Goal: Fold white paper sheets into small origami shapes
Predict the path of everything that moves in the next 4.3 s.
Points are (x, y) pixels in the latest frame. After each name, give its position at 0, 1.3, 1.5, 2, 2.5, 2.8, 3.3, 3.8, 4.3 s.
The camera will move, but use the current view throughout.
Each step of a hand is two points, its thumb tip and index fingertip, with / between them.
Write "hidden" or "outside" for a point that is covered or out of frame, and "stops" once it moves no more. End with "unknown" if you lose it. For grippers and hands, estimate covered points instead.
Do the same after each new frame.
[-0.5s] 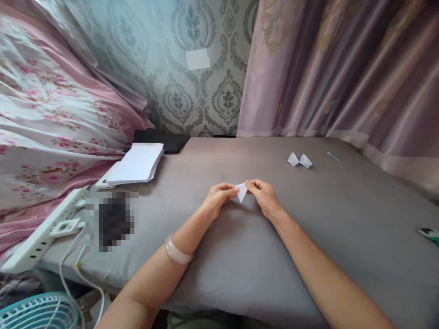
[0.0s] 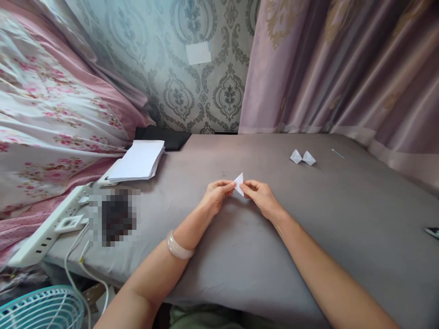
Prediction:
left hand: (239, 183)/(236, 185) (238, 181)/(237, 179) (240, 182)/(238, 180) (241, 181)/(246, 185) (243, 189)/(240, 191) (242, 186)/(235, 185) (241, 185)/(233, 179) (241, 185)/(240, 179) (238, 188)/(238, 188)
right hand: (241, 183)/(240, 186) (240, 183)/(239, 181) (242, 180)/(239, 182) (246, 183)/(243, 190) (246, 186)/(246, 194) (243, 183)/(245, 182) (242, 183)/(241, 179) (241, 184)/(239, 183) (240, 189)/(237, 186)

